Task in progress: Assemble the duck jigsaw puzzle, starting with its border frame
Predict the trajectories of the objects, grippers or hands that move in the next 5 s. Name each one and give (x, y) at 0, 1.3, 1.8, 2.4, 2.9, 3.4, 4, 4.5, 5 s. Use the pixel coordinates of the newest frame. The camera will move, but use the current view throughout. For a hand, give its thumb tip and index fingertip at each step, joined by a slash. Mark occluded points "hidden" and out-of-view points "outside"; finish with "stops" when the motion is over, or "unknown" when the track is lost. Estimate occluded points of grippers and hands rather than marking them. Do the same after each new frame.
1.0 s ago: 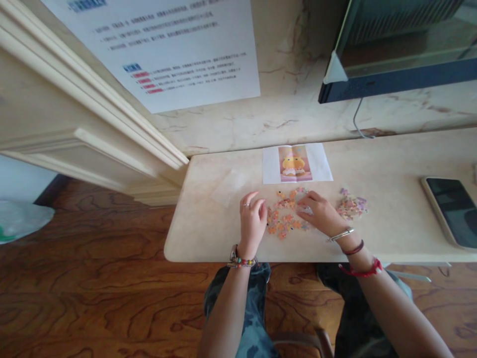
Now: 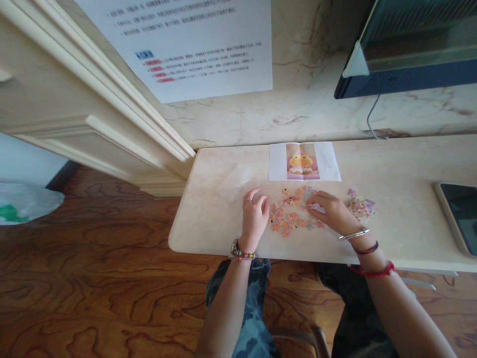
left hand: (265, 203)/(269, 199) (273, 220)/(272, 220) (280, 214)/(279, 217) (276, 211)/(277, 206) (258, 205)/(260, 203) (268, 212)/(269, 210) (269, 211)/(270, 208) (269, 211)/(271, 207) (288, 210)/(291, 199)
right hand: (310, 208)/(307, 207) (309, 213)/(305, 211) (304, 223)/(299, 216) (311, 229)/(311, 225) (322, 213)/(320, 207) (319, 209)/(316, 203) (318, 198)/(315, 193) (316, 195)/(306, 188) (323, 211)/(316, 203)

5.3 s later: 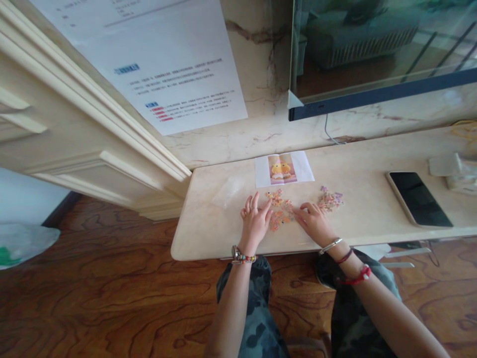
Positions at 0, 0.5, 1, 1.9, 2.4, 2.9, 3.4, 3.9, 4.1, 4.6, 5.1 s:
left hand: (269, 213)/(272, 201) (268, 222)/(265, 208) (254, 227)/(254, 215) (272, 220)/(263, 206) (262, 221)/(260, 216) (257, 219)/(259, 215) (257, 202)/(257, 198) (271, 200)/(272, 196) (276, 202)/(279, 198) (290, 205)/(293, 202) (319, 217)/(322, 204)
right hand: (298, 218)/(293, 214) (305, 223)/(302, 218) (300, 219)/(297, 215) (284, 220)/(288, 207) (294, 218)/(294, 214) (288, 220)/(287, 212) (304, 195)/(303, 195) (335, 195)/(334, 192) (333, 199)/(332, 192) (342, 195)/(340, 192) (336, 199)/(333, 195)

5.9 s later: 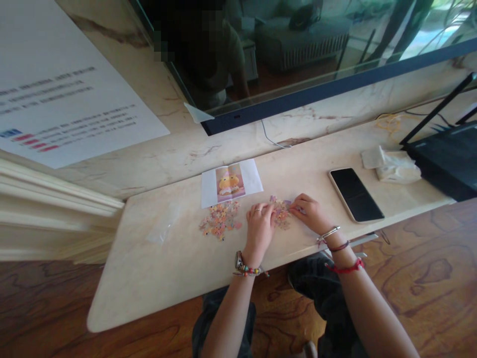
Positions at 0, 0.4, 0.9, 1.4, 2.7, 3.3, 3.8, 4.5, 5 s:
pile of pink and purple puzzle pieces: (280, 213) (279, 215) (279, 212) (273, 215) (272, 214) (263, 213) (265, 213) (255, 214) (251, 213)
left hand: (274, 214)/(276, 207) (271, 213)/(276, 203) (271, 216)/(273, 213) (260, 220)/(262, 209) (266, 224)/(266, 216) (281, 228)/(269, 216) (275, 229)/(261, 213) (255, 225)/(252, 212) (243, 225)/(238, 210)
right hand: (291, 209)/(289, 212) (283, 215)/(282, 209) (285, 211)/(284, 206) (283, 212)/(281, 203) (284, 215)/(279, 209) (273, 201)/(264, 201) (291, 224)/(285, 211) (266, 216)/(263, 208) (270, 215)/(266, 208)

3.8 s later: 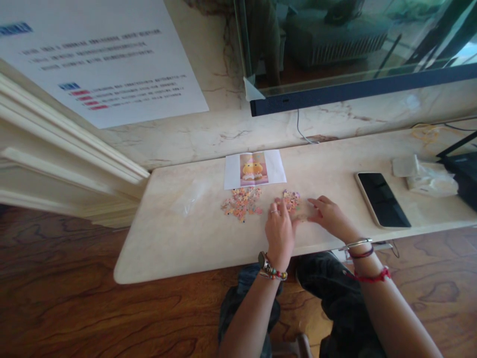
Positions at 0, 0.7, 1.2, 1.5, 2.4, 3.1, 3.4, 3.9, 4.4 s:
pile of pink and purple puzzle pieces: (291, 202) (281, 201) (278, 199) (278, 198) (279, 200) stops
left hand: (296, 219)/(285, 202) (276, 212)/(274, 200) (266, 210)/(262, 196) (259, 210)/(259, 200) (276, 212)/(278, 205) (272, 208)/(275, 202) (263, 203)/(267, 197) (254, 207)/(257, 201) (248, 212)/(250, 207)
right hand: (311, 218)/(306, 204) (287, 206)/(284, 198) (291, 205)/(288, 198) (291, 201)/(287, 197) (288, 202)/(283, 195) (274, 190)/(272, 192) (275, 192)/(272, 191) (282, 184)/(280, 188) (293, 197)/(291, 197)

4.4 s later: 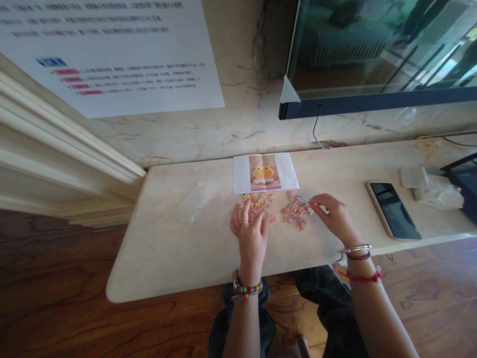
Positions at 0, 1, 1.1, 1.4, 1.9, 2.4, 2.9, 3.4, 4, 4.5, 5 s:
pile of pink and purple puzzle pieces: (296, 211) (296, 211) (296, 211) (296, 211) (296, 211) (297, 210) (299, 208) (300, 206) (312, 207) stops
left hand: (263, 221)/(266, 215) (280, 217)/(287, 211) (281, 216)/(286, 211) (280, 216)/(283, 216) (278, 217)/(282, 215) (283, 217)/(283, 214) (269, 218)/(270, 216) (276, 215)/(276, 203) (293, 223)/(296, 213) (295, 228)/(301, 216) (295, 229)/(301, 216)
right hand: (313, 206)/(309, 206) (310, 203)/(304, 199) (309, 203)/(304, 200) (317, 201)/(309, 199) (313, 201)/(308, 199) (302, 213)/(299, 212) (306, 221)/(300, 209) (305, 213)/(299, 209) (315, 213)/(310, 209) (315, 216)/(309, 216) (313, 214)/(308, 208)

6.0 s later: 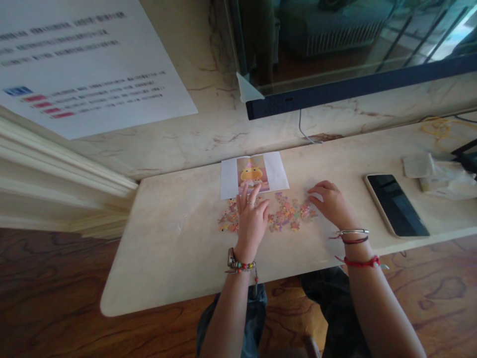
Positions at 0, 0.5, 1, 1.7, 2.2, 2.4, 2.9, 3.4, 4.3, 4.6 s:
left hand: (265, 208)/(271, 206) (284, 214)/(289, 203) (289, 215)/(291, 209) (276, 214)/(279, 209) (266, 217)/(270, 212) (263, 218)/(267, 215) (263, 251)/(266, 245) (267, 255)/(269, 253) (267, 250)/(271, 245) (266, 250)/(269, 245)
right hand: (311, 196)/(307, 194) (313, 204)/(315, 204) (311, 203)/(304, 200) (309, 202)/(308, 205) (307, 200)/(306, 201) (311, 195)/(311, 197) (275, 246)/(276, 249) (313, 216)/(308, 212) (325, 205)/(322, 204) (330, 202)/(326, 199)

